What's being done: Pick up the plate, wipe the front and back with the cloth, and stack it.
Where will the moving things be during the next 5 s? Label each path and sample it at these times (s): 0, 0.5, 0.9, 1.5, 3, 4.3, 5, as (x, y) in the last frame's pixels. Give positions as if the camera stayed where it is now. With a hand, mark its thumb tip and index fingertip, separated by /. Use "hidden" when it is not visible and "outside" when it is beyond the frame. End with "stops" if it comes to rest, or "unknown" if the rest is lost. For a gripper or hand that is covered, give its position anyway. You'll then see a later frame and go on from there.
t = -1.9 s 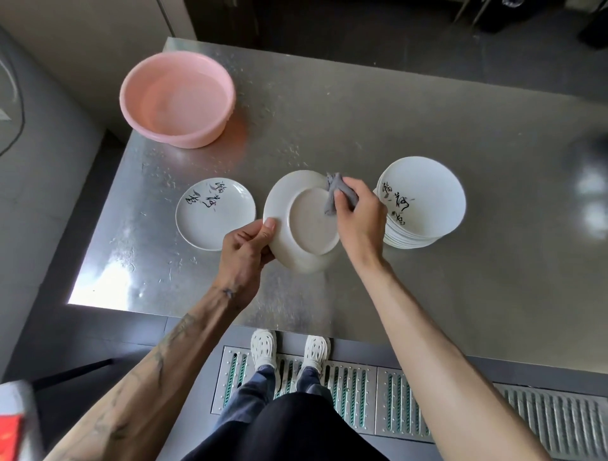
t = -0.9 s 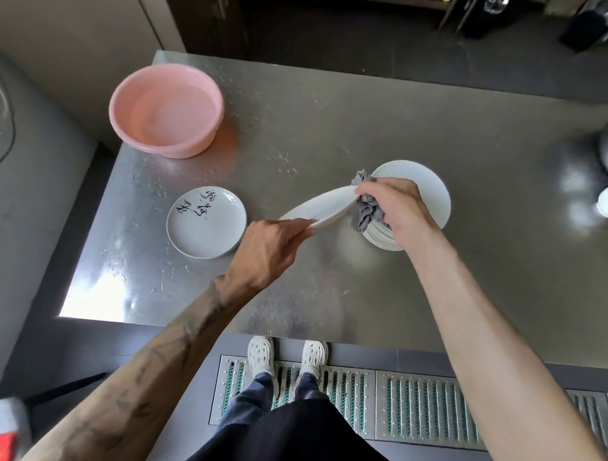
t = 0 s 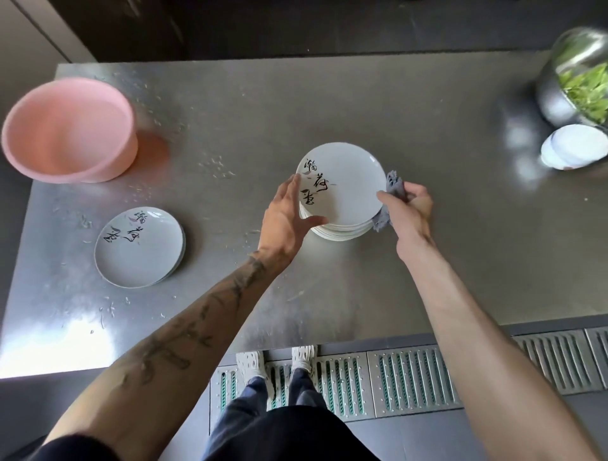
gray cloth: (389, 198) (396, 194) (287, 197) (176, 232) (260, 247) (229, 230) (226, 263)
white plate with calligraphy: (341, 184) (345, 185) (354, 183) stops
white plate with calligraphy: (139, 246) (139, 246) (139, 246) (137, 246) (242, 261) (249, 249) (246, 247)
left hand: (325, 220)/(295, 176) (330, 219)/(300, 176) (239, 230)/(228, 216) (106, 271)/(99, 264) (211, 270)/(207, 260) (245, 283)/(205, 252) (243, 281)/(203, 253)
right hand: (376, 194)/(392, 186) (406, 184)/(399, 179) (294, 185)/(289, 186) (183, 228)/(180, 230) (268, 251)/(268, 240) (240, 241)/(236, 228) (241, 270)/(233, 255)

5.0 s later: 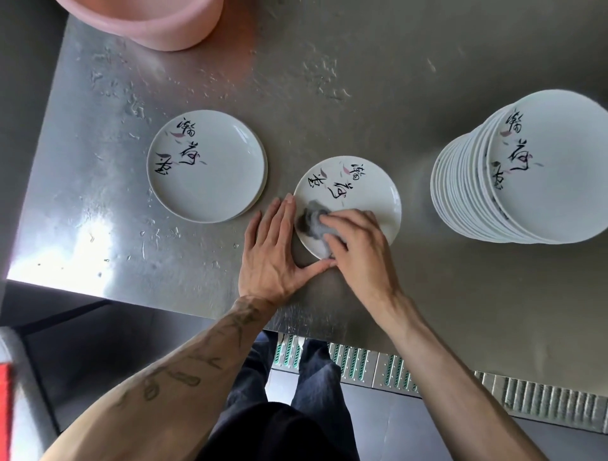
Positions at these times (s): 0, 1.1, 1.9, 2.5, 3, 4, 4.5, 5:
gray cloth: (315, 222) (348, 197) (368, 181) (372, 180) (372, 246) (380, 209) (411, 185) (455, 180)
white plate with calligraphy: (347, 208) (346, 208) (350, 211) (353, 209) (356, 213) (399, 245) (384, 262) (385, 235)
left hand: (332, 254)/(285, 198) (331, 254)/(285, 196) (331, 255)/(293, 196) (333, 253)/(295, 195) (343, 263)/(308, 216) (359, 245)/(354, 276) (341, 244)/(342, 285) (325, 232)/(332, 269)
right hand: (332, 238)/(327, 215) (365, 217)/(361, 193) (392, 195)/(382, 176) (398, 193)/(385, 176) (368, 260)/(374, 240) (380, 246)/(380, 208) (422, 194)/(416, 155) (460, 189)/(458, 151)

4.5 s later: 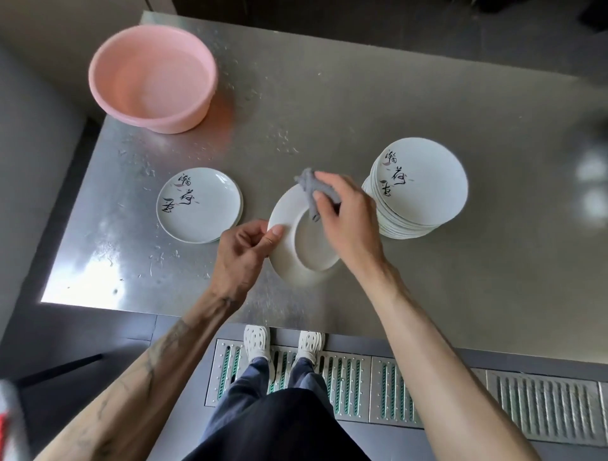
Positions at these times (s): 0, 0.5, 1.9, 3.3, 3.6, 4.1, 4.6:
gray cloth: (316, 190) (341, 186) (349, 190) (321, 205) (313, 207) (358, 199) (339, 179)
white plate with calligraphy: (308, 235) (306, 219) (305, 219) (293, 194) (292, 198) (304, 206) (310, 222)
left hand: (282, 227)/(282, 246) (271, 220)/(276, 239) (268, 219)/(270, 239) (256, 212)/(262, 212) (255, 216)/(262, 212) (266, 219)/(272, 227) (273, 217)/(279, 234)
right hand: (323, 194)/(316, 174) (343, 190)/(339, 170) (352, 197)/(347, 184) (331, 228)/(333, 207) (312, 239)/(312, 215) (363, 207)/(366, 188) (345, 184)/(338, 169)

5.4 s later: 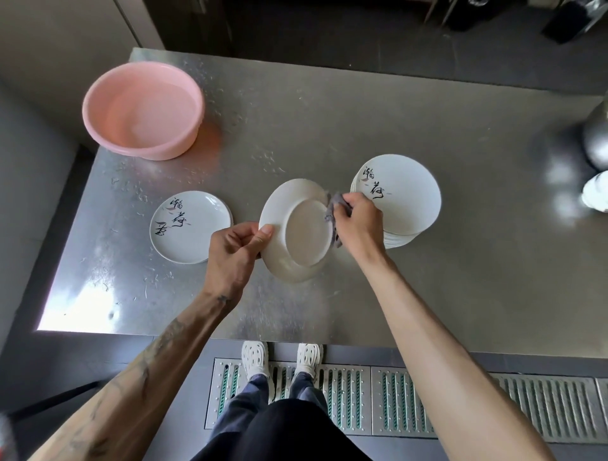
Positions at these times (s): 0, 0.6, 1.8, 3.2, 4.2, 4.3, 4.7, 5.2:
gray cloth: (336, 211) (390, 217) (449, 211) (228, 215) (294, 245) (301, 249) (298, 238) (260, 246)
white plate with calligraphy: (297, 230) (336, 208) (398, 192) (403, 191) stops
white plate with calligraphy: (190, 227) (190, 227) (190, 227) (192, 227) (285, 255) (287, 257) (288, 254) (288, 252)
left hand: (271, 228)/(267, 250) (326, 229)/(326, 223) (386, 229)/(373, 176) (155, 247)/(154, 237) (248, 265)/(251, 249) (250, 264)/(252, 248) (275, 273)/(250, 238) (281, 283)/(248, 244)
right hand: (340, 206)/(334, 216) (384, 200)/(387, 197) (452, 194)/(455, 189) (224, 218)/(226, 212) (297, 241)/(305, 226) (303, 246)/(310, 232) (302, 243)/(302, 230) (265, 259)/(260, 244)

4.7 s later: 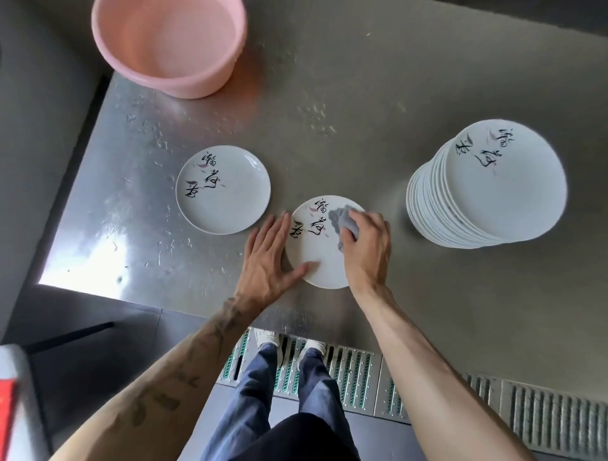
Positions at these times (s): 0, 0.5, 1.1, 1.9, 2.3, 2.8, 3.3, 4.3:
gray cloth: (345, 223) (297, 227) (296, 234) (322, 203) (300, 247) (327, 245) (305, 253) (324, 202)
white plate with calligraphy: (330, 241) (327, 237) (327, 231) stops
left hand: (311, 262)/(286, 215) (317, 276)/(282, 222) (315, 270)/(280, 221) (317, 271)/(281, 218) (318, 272)/(282, 219) (317, 271)/(283, 218) (316, 274)/(282, 220) (314, 265)/(285, 216)
right hand: (349, 230)/(351, 213) (301, 243)/(297, 224) (298, 248)/(295, 228) (336, 213)/(330, 195) (309, 257)/(300, 239) (332, 256)/(334, 235) (313, 264)/(311, 243) (343, 207)/(333, 194)

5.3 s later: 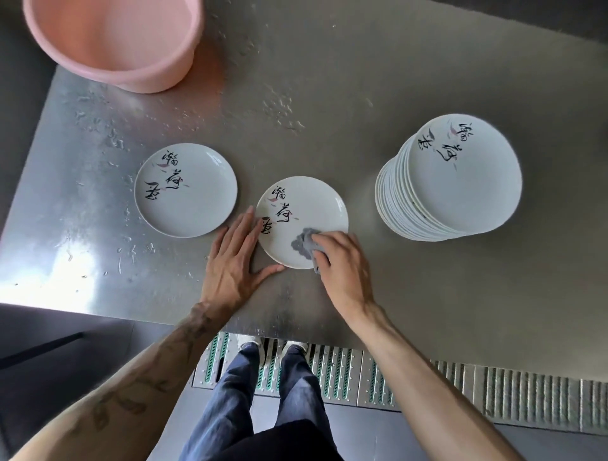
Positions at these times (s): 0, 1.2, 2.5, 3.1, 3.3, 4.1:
gray cloth: (307, 243) (328, 208) (297, 223) (342, 193) (332, 186) (293, 206)
white plate with calligraphy: (302, 222) (325, 239) (325, 250) (314, 238) (313, 231) (298, 200)
left hand: (282, 263)/(259, 219) (311, 236)/(309, 269) (286, 244)/(300, 259) (272, 239)/(286, 246) (273, 229)/(289, 241) (253, 215)/(272, 218)
right hand: (320, 255)/(316, 236) (339, 223)/(344, 189) (311, 231)/(308, 196) (349, 210)/(355, 180) (341, 201)/(345, 169) (274, 243)/(278, 210)

